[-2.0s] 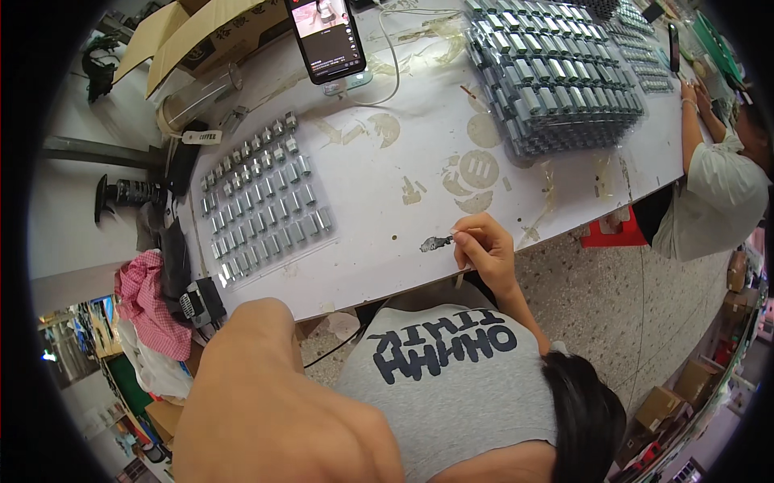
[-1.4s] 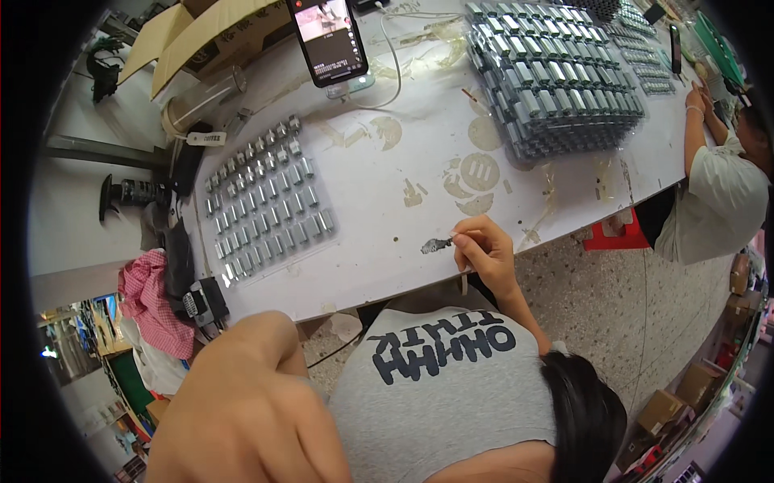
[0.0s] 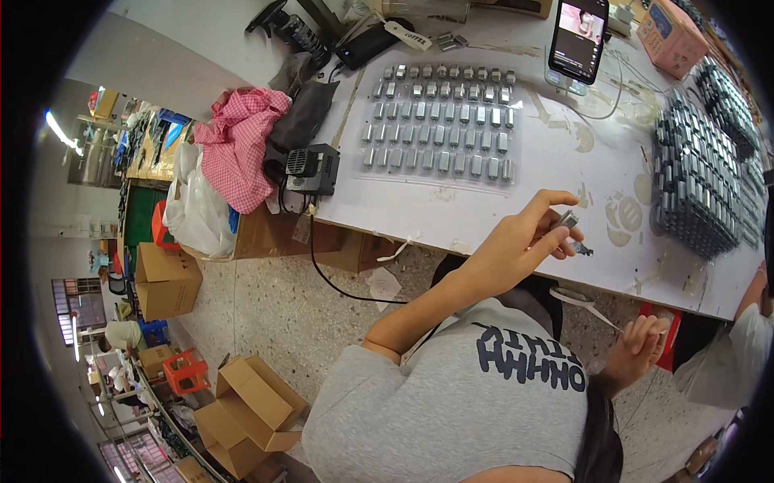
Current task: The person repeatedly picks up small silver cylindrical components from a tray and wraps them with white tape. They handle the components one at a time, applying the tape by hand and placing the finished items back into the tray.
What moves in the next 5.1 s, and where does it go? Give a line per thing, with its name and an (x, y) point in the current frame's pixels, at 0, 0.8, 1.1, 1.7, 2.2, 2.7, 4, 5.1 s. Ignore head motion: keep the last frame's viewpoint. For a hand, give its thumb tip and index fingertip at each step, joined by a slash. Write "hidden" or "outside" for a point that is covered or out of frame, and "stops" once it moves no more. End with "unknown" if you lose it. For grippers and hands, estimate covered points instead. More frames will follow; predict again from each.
small silver cylindrical component: (565, 223) (637, 276) (638, 267) (628, 253) (622, 243) (632, 214) (626, 268) (637, 229)
left hand: (565, 233)/(575, 207) (631, 311)/(663, 242) (631, 303)/(659, 235) (610, 285)/(644, 242) (617, 271)/(630, 212) (622, 218)/(637, 191) (620, 300)/(640, 238) (638, 238)/(630, 209)
right hand: (655, 333)/(650, 335) (662, 293)/(661, 299) (653, 287)/(658, 284) (614, 268)/(627, 262) (639, 257)/(640, 262) (631, 218)/(628, 228) (651, 286)/(641, 288) (647, 241)/(639, 245)

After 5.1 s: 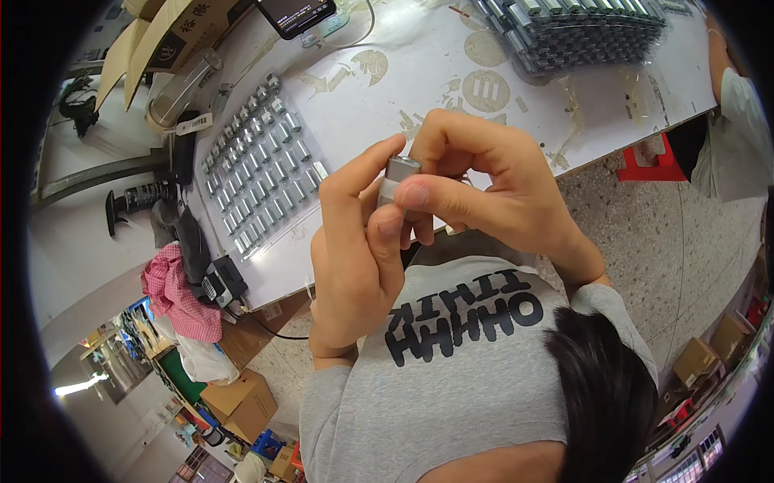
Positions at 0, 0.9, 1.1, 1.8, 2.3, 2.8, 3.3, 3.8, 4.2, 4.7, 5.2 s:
small silver cylindrical component: (398, 181) (390, 200) (391, 198) (390, 199) (414, 188) (392, 200) (370, 192) (370, 183) (380, 195) (393, 226) (413, 187)
roll of white tape: hidden hidden hidden hidden hidden (481, 222) (519, 197) hidden hidden hidden hidden
left hand: (391, 207)/(389, 150) (392, 233)/(373, 155) (398, 227)/(377, 155) (340, 215)/(363, 144) (440, 218)/(376, 143) (426, 217)/(394, 146) (391, 221)/(386, 146) (375, 211)/(379, 140) (394, 213)/(387, 148) (434, 243)/(390, 174) (424, 212)/(383, 126)
right hand: (411, 195)/(430, 191) (441, 228)/(442, 216) (432, 226)/(434, 208) (418, 219)/(428, 207) (437, 191)/(455, 193) (467, 206)/(462, 198) (453, 204)/(449, 196) (429, 219)/(435, 216) (443, 214)/(458, 212) (441, 217)/(455, 219) (429, 212)/(448, 204)

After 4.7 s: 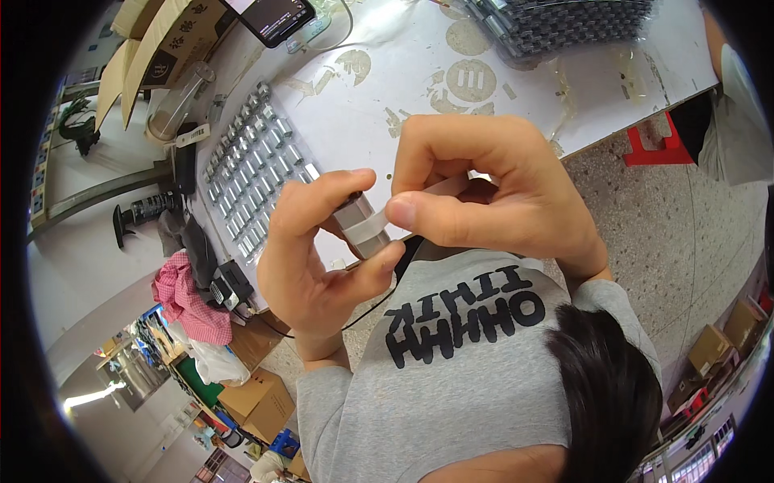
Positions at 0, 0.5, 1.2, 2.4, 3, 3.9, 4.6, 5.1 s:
small silver cylindrical component: (362, 226) (376, 185) (380, 219) (391, 213) (400, 206) (394, 199) (392, 182) (384, 183)
roll of white tape: hidden hidden (494, 190) (497, 187) (444, 214) (496, 179) (491, 176) (473, 203)
left hand: (409, 239)/(351, 175) (390, 210)/(348, 127) (428, 254)/(365, 170) (387, 265)/(366, 154) (430, 228)/(391, 151) (395, 230)/(333, 152) (408, 195)/(385, 133) (410, 205)/(373, 149)
right hand: (402, 214)/(420, 215) (389, 210)/(413, 200) (424, 238)/(428, 230) (422, 222)/(441, 220) (430, 199)/(436, 200) (427, 220)/(433, 206) (433, 186)/(427, 179) (435, 193)/(424, 187)

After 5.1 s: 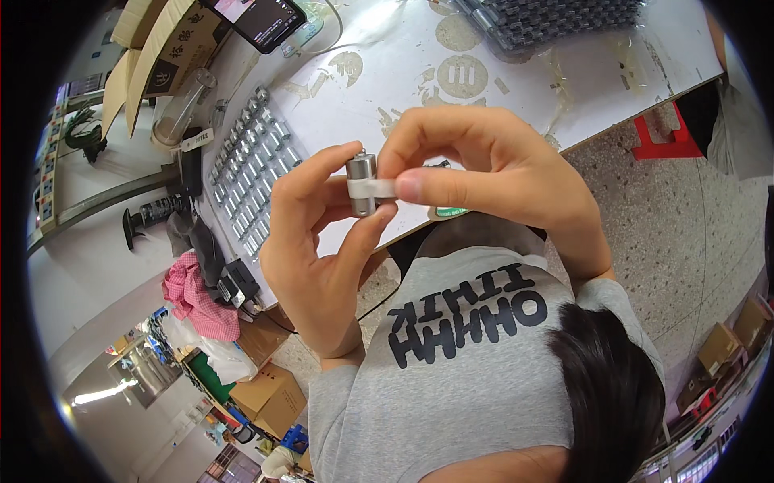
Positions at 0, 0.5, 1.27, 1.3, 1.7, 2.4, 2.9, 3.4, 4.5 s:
small silver cylindrical component: (363, 185) (355, 199) (374, 185) (381, 187) (368, 187) (270, 223) (291, 219) (245, 204) (222, 185)
roll of white tape: (447, 203) hidden hidden hidden (406, 188) (381, 208) (404, 181) (385, 179) (374, 179)
left hand: (391, 205)/(350, 152) (396, 227)/(325, 163) (377, 206)/(368, 174) (380, 208)/(374, 176) (354, 188)/(386, 182) (278, 233)/(259, 220) (281, 229)/(292, 198) (246, 213)/(240, 200) (227, 191)/(219, 184)
right hand: (407, 194)/(400, 188) (399, 214)/(403, 219) (405, 212)/(412, 199) (408, 214)/(416, 200) (425, 266)/(417, 263) (517, 172)/(486, 167) (478, 121)/(462, 130) (438, 104)/(433, 121) (407, 104)/(397, 113)

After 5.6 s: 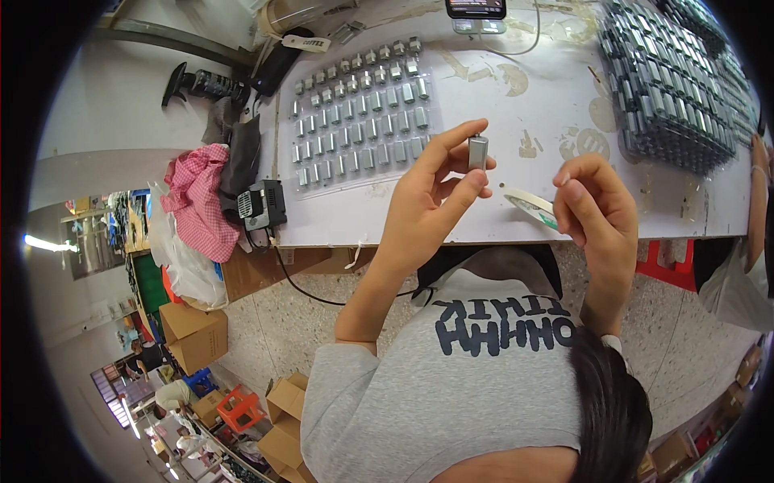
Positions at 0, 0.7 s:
small silver cylindrical component: (478, 153) (502, 199)
left hand: (484, 174)/(479, 127) (509, 224)/(512, 158)
right hand: (571, 184)/(560, 181) (533, 226)/(541, 225)

